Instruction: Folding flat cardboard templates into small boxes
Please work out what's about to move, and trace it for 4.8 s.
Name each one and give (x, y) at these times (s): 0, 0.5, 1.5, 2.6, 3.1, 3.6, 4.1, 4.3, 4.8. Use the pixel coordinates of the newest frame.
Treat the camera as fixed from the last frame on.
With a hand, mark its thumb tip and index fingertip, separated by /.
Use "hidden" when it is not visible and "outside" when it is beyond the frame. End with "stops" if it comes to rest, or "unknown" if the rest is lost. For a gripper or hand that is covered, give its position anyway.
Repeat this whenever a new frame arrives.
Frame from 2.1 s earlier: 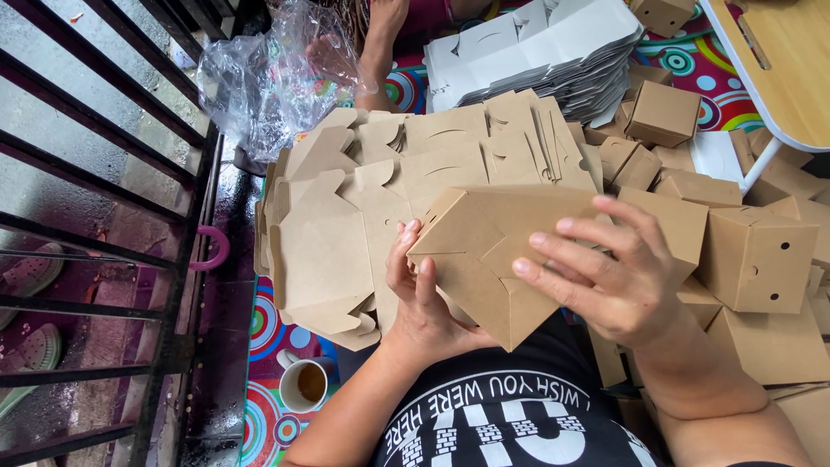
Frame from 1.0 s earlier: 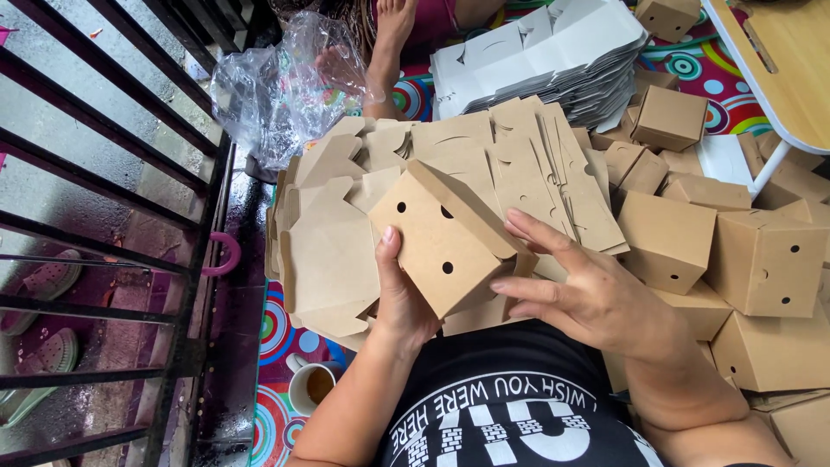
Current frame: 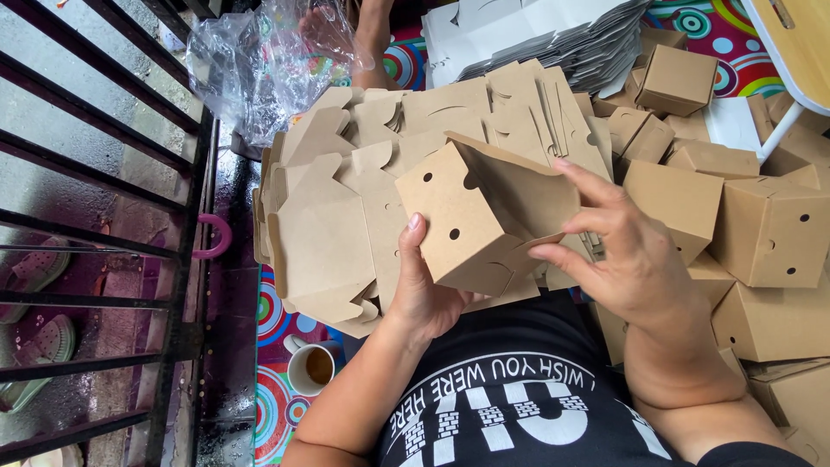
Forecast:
brown cardboard box: (480, 214) (463, 210) (475, 206) (478, 220) (459, 243) (442, 250) (471, 232) outside hidden
left hand: (415, 218)/(469, 207) (406, 219)/(473, 211) (470, 262)/(387, 196) (489, 305)/(394, 224) (426, 266)/(384, 205) (368, 248)/(372, 203) (384, 262)/(352, 195) (449, 254)/(439, 214) (462, 305)/(464, 240)
right hand: (533, 257)/(578, 226) (507, 259)/(515, 227) (468, 279)/(510, 200) (483, 281)/(491, 214) (513, 268)/(521, 184) (497, 299)/(498, 195) (518, 275)/(527, 164) (777, 171)/(765, 117) (579, 188)/(586, 151)

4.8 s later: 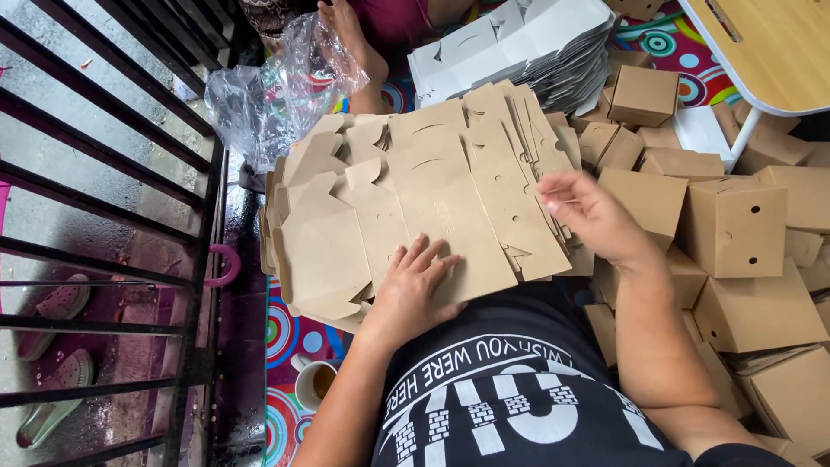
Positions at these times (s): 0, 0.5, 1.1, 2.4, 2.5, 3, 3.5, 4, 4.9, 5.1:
brown cardboard box template: (418, 218) (429, 211) (454, 226) (447, 230) (449, 234) (469, 206) (487, 209) (472, 185) (467, 268) (468, 255)
left hand: (459, 316)/(457, 254) (429, 244)/(436, 251) (455, 226)/(455, 235) (424, 264)/(376, 224) (436, 255)/(397, 214) (493, 253)/(477, 216) (506, 261)/(497, 241) (440, 252)/(439, 254) (476, 304)/(468, 289) (480, 277)/(474, 297)
right hand: (559, 199)/(562, 165) (532, 212)/(531, 204) (575, 199)/(585, 191) (552, 227)/(571, 210) (539, 230)/(556, 213) (523, 245)/(533, 228) (519, 252)/(528, 236) (613, 249)/(657, 218) (505, 293)/(493, 263) (501, 289)/(499, 238)

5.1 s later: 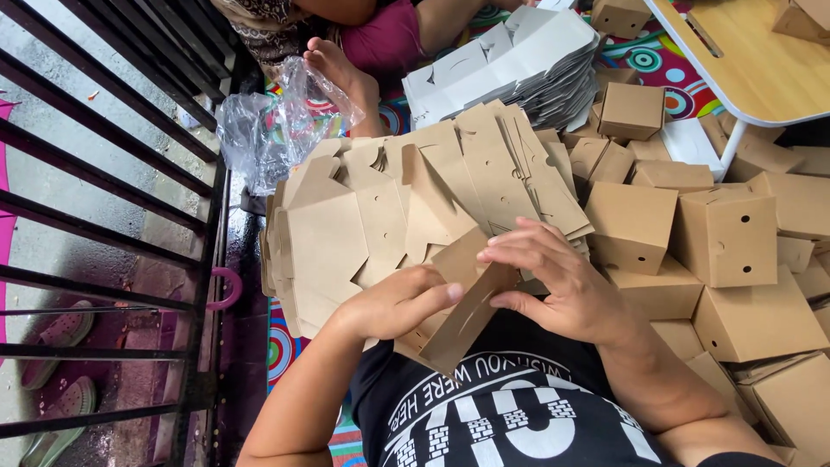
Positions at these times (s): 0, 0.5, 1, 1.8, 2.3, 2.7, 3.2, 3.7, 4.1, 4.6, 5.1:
brown cardboard box template: (456, 272) (487, 291) (493, 286) (478, 303) (476, 297) (474, 297) (476, 289) (476, 287) (474, 287) (470, 238) (430, 223)
left hand: (469, 294)/(466, 313) (483, 337)/(458, 343) (456, 308)/(444, 340) (463, 303)/(438, 326) (458, 376)/(450, 320) (452, 304)/(420, 295) (478, 340)/(429, 292) (460, 302)/(426, 270) (472, 321)/(456, 286) (383, 276)/(473, 239) (371, 260)/(438, 217)
right hand: (489, 305)/(484, 255) (510, 283)/(486, 271) (548, 262)/(554, 227) (503, 352)/(487, 302) (505, 355)/(483, 280) (498, 356)/(482, 275) (501, 351)/(490, 271) (495, 346)/(495, 272) (495, 355)/(483, 283) (476, 310)/(528, 267) (611, 253)/(626, 233)

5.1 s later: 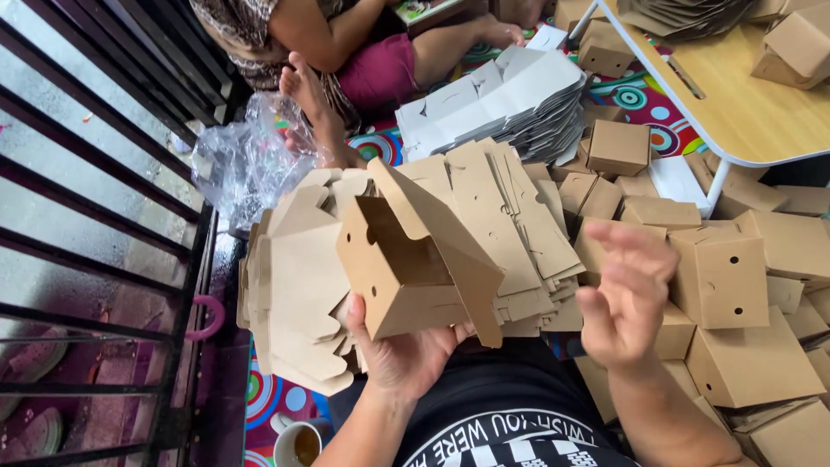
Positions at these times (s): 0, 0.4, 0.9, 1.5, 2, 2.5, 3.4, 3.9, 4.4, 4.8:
brown cardboard box template: (415, 259) (438, 246) (461, 232) (433, 273) (453, 283) (453, 308) (451, 316) (437, 331) (430, 282) (433, 276)
left hand: (354, 297)/(423, 254) (396, 291)/(452, 264) (395, 290)/(453, 258) (405, 308)/(452, 269) (486, 359)/(371, 277) (490, 368)/(410, 300) (483, 383)/(402, 319) (444, 414)/(370, 285) (444, 336)/(373, 294) (448, 334)/(365, 282)
right hand: (592, 295)/(607, 276) (514, 319)/(502, 296) (502, 287)/(531, 255) (478, 342)/(491, 293) (564, 360)/(516, 245) (478, 322)/(466, 309) (493, 299)/(482, 268) (505, 405)/(454, 294) (443, 337)/(464, 248) (441, 335)/(465, 257)

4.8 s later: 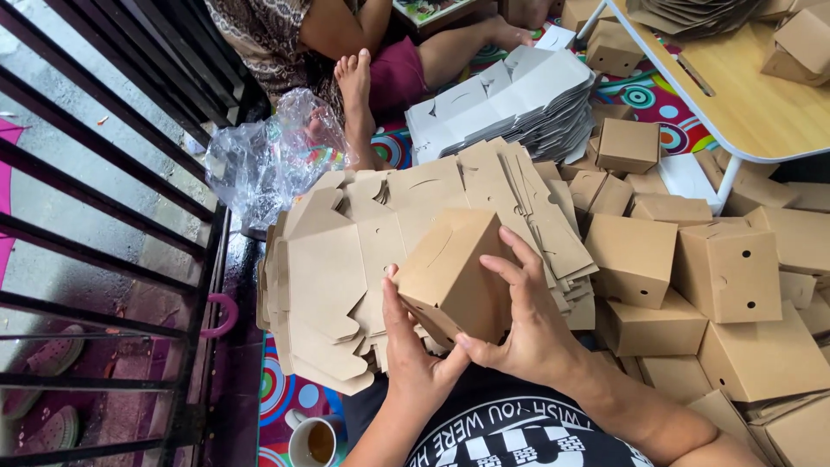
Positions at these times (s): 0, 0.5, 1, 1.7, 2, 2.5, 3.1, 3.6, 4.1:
brown cardboard box template: (454, 276) (457, 273) (454, 266) (730, 164) hidden hidden hidden hidden hidden
left hand: (469, 333)/(386, 282) (445, 338)/(382, 275) (482, 347)/(395, 282) (453, 343)/(413, 276) (519, 398)/(529, 411) (447, 358)/(447, 427) (456, 323)/(444, 292) (449, 308)/(437, 290) (425, 295)/(430, 283)
right hand: (462, 335)/(487, 256) (462, 329)/(492, 244) (461, 328)/(500, 240) (698, 240)/(706, 219) (753, 243)/(732, 177) (567, 234)/(584, 201) (534, 251)/(538, 227) (536, 256)/(533, 238) (544, 257)/(533, 237)

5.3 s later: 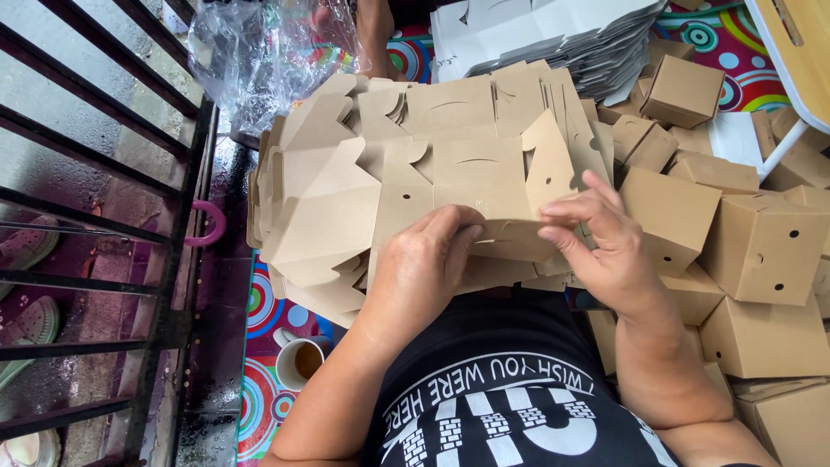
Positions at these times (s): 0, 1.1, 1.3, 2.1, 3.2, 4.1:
brown cardboard box template: (434, 195) (465, 178) (487, 178) (497, 309) (508, 265) (520, 246)
left hand: (478, 233)/(477, 226) (496, 237)/(479, 205) (506, 263)/(513, 227) (444, 281)/(494, 264) (489, 276)/(463, 299) (381, 266)/(445, 248)
right hand: (540, 228)/(540, 219) (558, 231)/(565, 211) (540, 234)/(545, 217) (579, 318)/(582, 227) (521, 268)/(527, 231) (544, 331)/(542, 230)

